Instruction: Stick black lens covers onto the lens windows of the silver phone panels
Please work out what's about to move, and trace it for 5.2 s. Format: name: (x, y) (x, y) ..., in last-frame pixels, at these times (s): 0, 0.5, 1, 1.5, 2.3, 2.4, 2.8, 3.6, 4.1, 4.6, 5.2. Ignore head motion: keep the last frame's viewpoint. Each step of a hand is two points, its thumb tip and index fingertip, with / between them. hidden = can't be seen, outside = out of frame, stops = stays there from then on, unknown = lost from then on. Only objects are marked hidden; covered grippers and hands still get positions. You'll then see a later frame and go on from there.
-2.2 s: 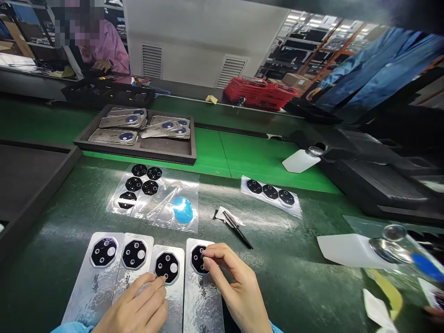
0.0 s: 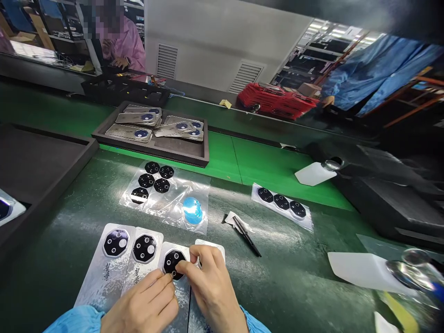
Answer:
small black tape piece: hidden hidden (184, 254) (182, 254) hidden hidden hidden hidden (201, 244) (184, 252) (164, 260)
silver phone back panel: (139, 274) (139, 274) (139, 274) (139, 274) (139, 274) (139, 274) (139, 274) (139, 274) (139, 274) (137, 284) (138, 282)
silver phone back panel: (171, 295) (172, 296) (174, 295) (176, 293) (175, 294) (174, 294) (174, 296) (174, 299) (171, 301) (147, 299) (147, 299)
left hand: (170, 295)/(175, 298) (170, 297)/(175, 301) (166, 290)/(171, 298) (162, 285)/(172, 287) (164, 286)/(171, 285) (164, 286)/(172, 284) (167, 286)/(173, 283) (167, 284)/(173, 283) (167, 291)/(171, 295) (126, 283)/(137, 290) (129, 281)/(138, 285)
right hand: (189, 263)/(177, 269) (186, 263)/(176, 271) (195, 249)/(186, 255) (194, 249)/(186, 255) (186, 251)/(178, 259) (185, 251)/(177, 259) (180, 254)/(172, 262) (177, 254)/(172, 264) (205, 242)/(200, 254) unknown

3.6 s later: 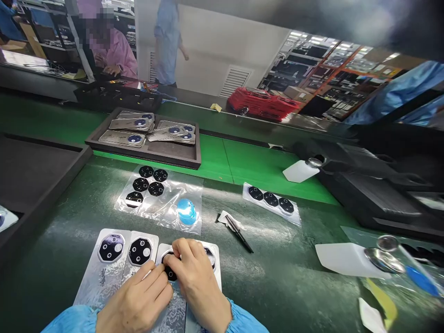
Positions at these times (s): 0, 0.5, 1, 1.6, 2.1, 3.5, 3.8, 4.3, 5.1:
small black tape piece: hidden (195, 244) (178, 253) (160, 263) (153, 260) hidden hidden hidden (148, 246)
silver phone back panel: (133, 274) (133, 274) (128, 291) (130, 288) (130, 288) (128, 289) (128, 289) (128, 289) (131, 286)
silver phone back panel: (169, 299) (167, 300) (148, 297) stops
left hand: (163, 286)/(169, 286) (164, 293)/(167, 298) (123, 288)/(133, 295) (126, 286)/(135, 290) (127, 285)/(136, 286) (128, 281)/(137, 282) (129, 282)/(138, 282) (130, 284)/(138, 283) (124, 277)/(132, 282)
right hand: (173, 257)/(168, 266) (198, 242)/(194, 255) unknown

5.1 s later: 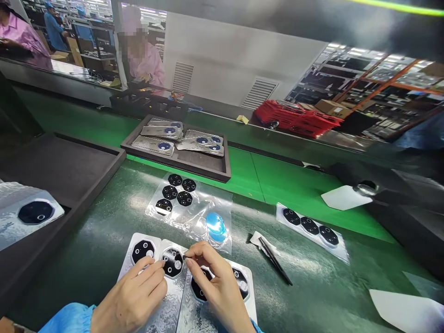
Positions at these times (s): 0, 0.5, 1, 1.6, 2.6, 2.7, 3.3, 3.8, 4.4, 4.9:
small black tape piece: (184, 256) (187, 256) hidden hidden hidden hidden hidden (194, 239) (194, 271) (175, 265)
silver phone back panel: (130, 268) (130, 268) (130, 268) (130, 268) (130, 268) (130, 268) (130, 268) (130, 268) (130, 268) (132, 292)
silver phone back panel: (167, 296) (169, 294) (167, 295) (167, 297) (168, 297) (166, 296) (167, 293) (168, 296) (152, 308) (152, 308)
left hand: (159, 285)/(164, 291) (160, 283)/(167, 287) (161, 285)/(165, 286) (161, 283)/(165, 287) (162, 283)/(168, 286) (163, 283)/(168, 285) (164, 283)/(168, 287) (163, 282)/(168, 295) (124, 285)/(130, 294) (130, 289)/(136, 296)
right hand: (190, 258)/(187, 264) (191, 257)/(188, 257) (175, 251)/(168, 259) (178, 251)/(168, 257) (176, 252)/(168, 259) (178, 251)/(170, 259) (178, 252)/(170, 261) (197, 239)/(192, 244) (198, 266)/(197, 280) (177, 266)/(175, 270)

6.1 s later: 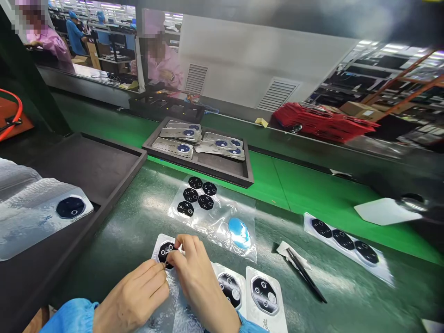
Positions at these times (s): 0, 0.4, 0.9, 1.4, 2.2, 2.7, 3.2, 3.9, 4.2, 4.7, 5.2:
left hand: (163, 284)/(166, 293) (165, 282)/(167, 294) (164, 283)/(167, 292) (161, 276)/(167, 290) (159, 267)/(164, 277) (160, 269)/(162, 280) (159, 268)/(160, 281) stops
right hand: (177, 257)/(168, 262) (178, 256)/(169, 262) (176, 255)/(168, 262) (200, 239)/(196, 249) (192, 244)/(190, 250) (167, 243)/(162, 250) (166, 243)/(164, 253) stops

